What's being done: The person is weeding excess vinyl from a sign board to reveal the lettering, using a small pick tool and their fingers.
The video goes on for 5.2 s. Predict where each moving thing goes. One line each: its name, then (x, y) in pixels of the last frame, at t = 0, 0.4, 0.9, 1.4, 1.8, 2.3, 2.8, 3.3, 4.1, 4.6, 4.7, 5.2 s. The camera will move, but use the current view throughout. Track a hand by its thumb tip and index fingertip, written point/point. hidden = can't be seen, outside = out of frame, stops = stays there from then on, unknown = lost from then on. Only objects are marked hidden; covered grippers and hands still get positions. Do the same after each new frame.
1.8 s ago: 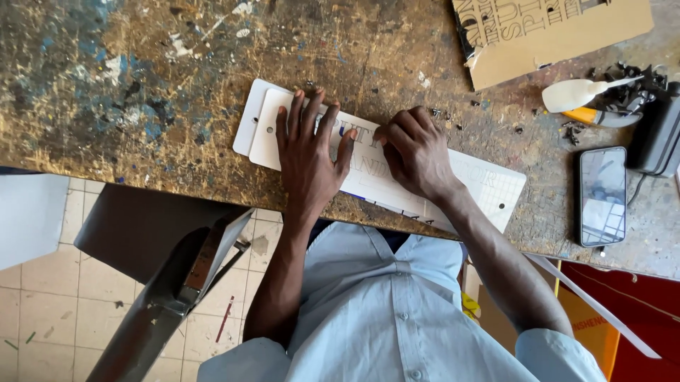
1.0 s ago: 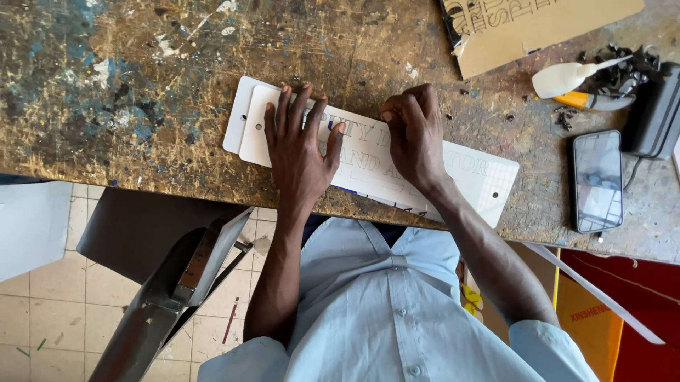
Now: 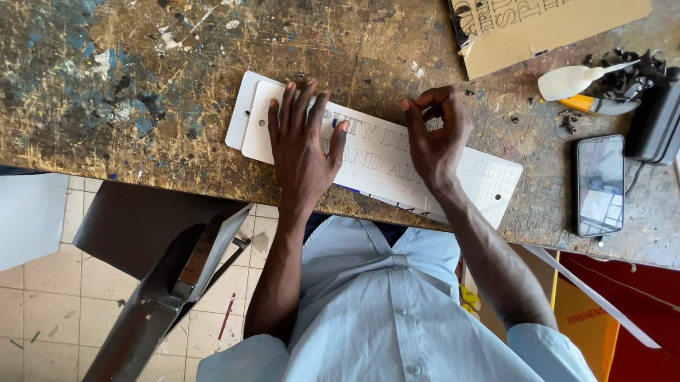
small metal pick blade: hidden hidden hidden (296, 111) (296, 106) (294, 106) (296, 110) (297, 110) hidden hidden hidden (314, 111)
left hand: (349, 124)/(328, 97) (314, 123)/(294, 90) (317, 130)/(309, 99) (289, 127)/(283, 100) (292, 128)/(279, 95) (294, 127)/(283, 99) (293, 126)/(283, 100) (294, 125)/(285, 100) (295, 125)/(288, 105) (293, 123)/(291, 110) stops
right hand: (407, 98)/(414, 102) (416, 92)/(411, 92) (420, 102)/(403, 88) (312, 99)/(302, 105) (311, 95)/(296, 100) (310, 95)/(295, 102) (315, 99)/(303, 109) (314, 104)/(301, 108) (325, 74)/(322, 80) (343, 50)/(378, 50) (352, 41)/(382, 54) (328, 97)/(312, 103)

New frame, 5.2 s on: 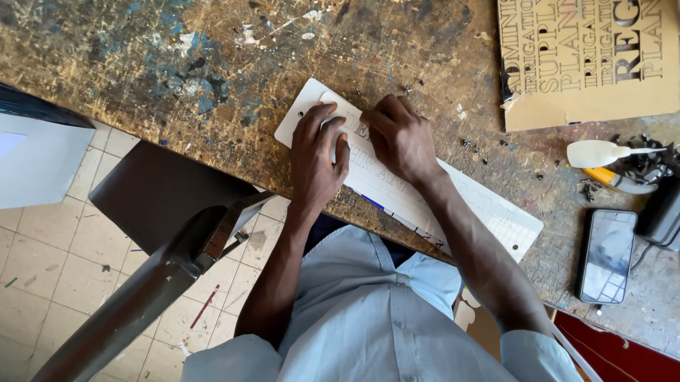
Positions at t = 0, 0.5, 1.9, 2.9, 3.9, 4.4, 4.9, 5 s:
small metal pick blade: (362, 128) (363, 128) (362, 134) hidden (375, 137) stops
right hand: (378, 119)/(362, 121) (380, 124)/(365, 126) (369, 132)/(363, 128) (414, 88)/(430, 92) (394, 140)/(381, 142) (393, 132)/(379, 131) (391, 134)/(378, 135) (388, 133)/(380, 136)

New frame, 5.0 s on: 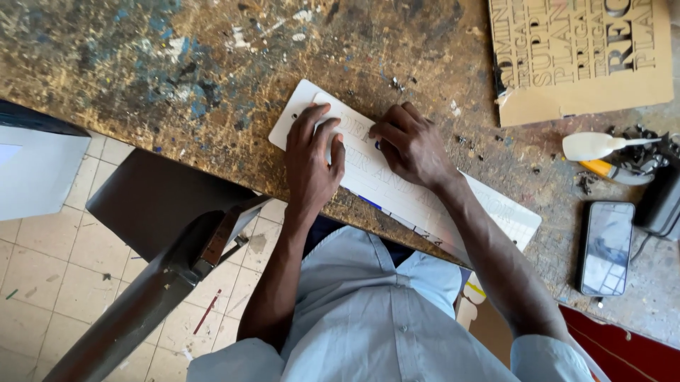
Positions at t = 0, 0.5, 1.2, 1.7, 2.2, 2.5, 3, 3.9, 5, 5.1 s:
small metal pick blade: (370, 136) (370, 137) (369, 138) (369, 137) (369, 136) (384, 141) hidden hidden hidden hidden
right hand: (383, 133)/(374, 137) (381, 131)/(377, 133) (388, 132)/(376, 136) (383, 135)/(376, 137) (377, 133)/(372, 133) (389, 124)/(386, 128) (433, 95)/(430, 95) (455, 88)/(451, 59) (400, 121)/(392, 116) (408, 115)/(398, 110)

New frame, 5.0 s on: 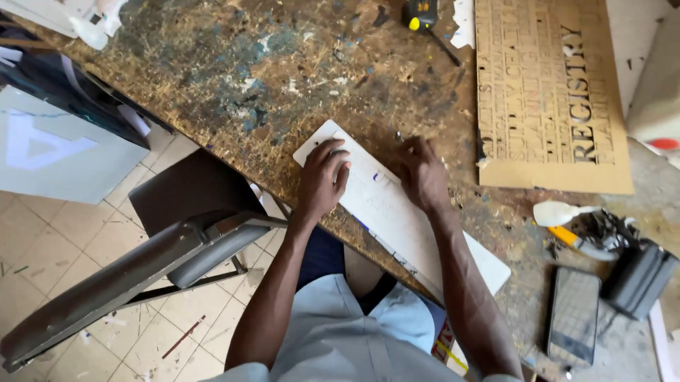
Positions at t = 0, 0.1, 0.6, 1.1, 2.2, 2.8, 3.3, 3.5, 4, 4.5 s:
right hand: (398, 162)/(392, 157) (406, 160)/(397, 153) (382, 171)/(379, 174) (385, 172)/(382, 175) (389, 174)/(378, 173) (389, 176)/(379, 177) (381, 171)/(381, 173) (391, 169)/(385, 173) (422, 150)/(420, 148) (424, 150)/(428, 151)

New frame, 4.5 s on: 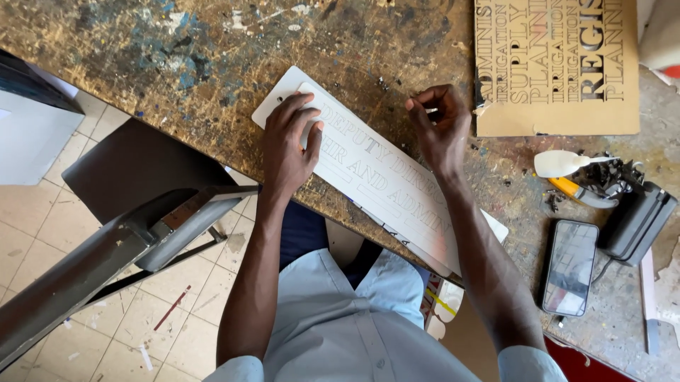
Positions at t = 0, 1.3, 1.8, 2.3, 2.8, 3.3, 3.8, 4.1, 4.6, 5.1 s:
white sign plate lettered DEPUTY DIRECTOR: (380, 178) (379, 179) (378, 179) (374, 181) (376, 181) (377, 182) (381, 183) (381, 181) (383, 181) (390, 189)
white sign plate with blue and black markings: (277, 97) (277, 97) (277, 97) (277, 97) (277, 97) (277, 97) (277, 97) (277, 97) (278, 91) (290, 81)
left hand: (320, 124)/(319, 116) (319, 124)/(318, 117) (319, 125)/(319, 118) (318, 126)/(318, 120) (318, 127)/(318, 120) (320, 128)/(319, 122) (320, 125)/(319, 120) (321, 123)/(319, 117) (315, 123)/(312, 109) (306, 119)/(297, 104)
right hand: (411, 100)/(416, 100) (385, 144)/(375, 141) (377, 145)/(370, 141) (394, 132)/(381, 134) (376, 139)/(376, 143) (397, 135)/(388, 140) (423, 109)/(432, 109) (432, 106)/(436, 100) (441, 99)/(446, 96) (381, 223)/(400, 164)

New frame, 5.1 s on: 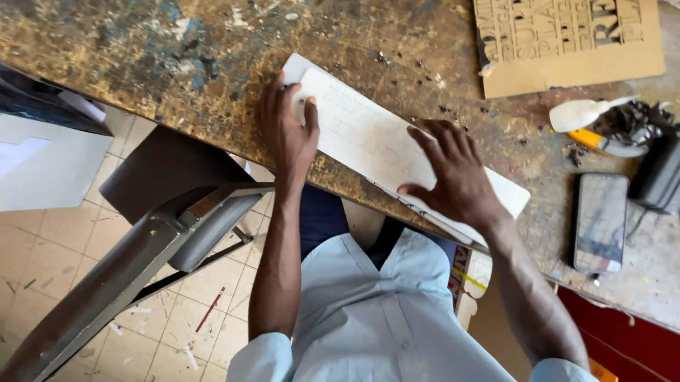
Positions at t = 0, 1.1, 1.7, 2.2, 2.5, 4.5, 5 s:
white sign plate lettered DEPUTY DIRECTOR: (402, 157) (405, 164) (403, 168) (405, 165) (404, 164) (405, 172) (405, 172)
left hand: (312, 100)/(301, 86) (303, 131)/(292, 115) (419, 208)/(412, 178) (322, 147)/(292, 106) (308, 145)/(303, 127) (374, 162)/(387, 128) (499, 164)/(507, 126)
right hand: (396, 192)/(408, 129) (407, 208)/(401, 139) (414, 156)/(408, 142) (428, 154)/(421, 142) (429, 154)/(423, 144) (384, 207)/(371, 138) (468, 149)/(454, 141)

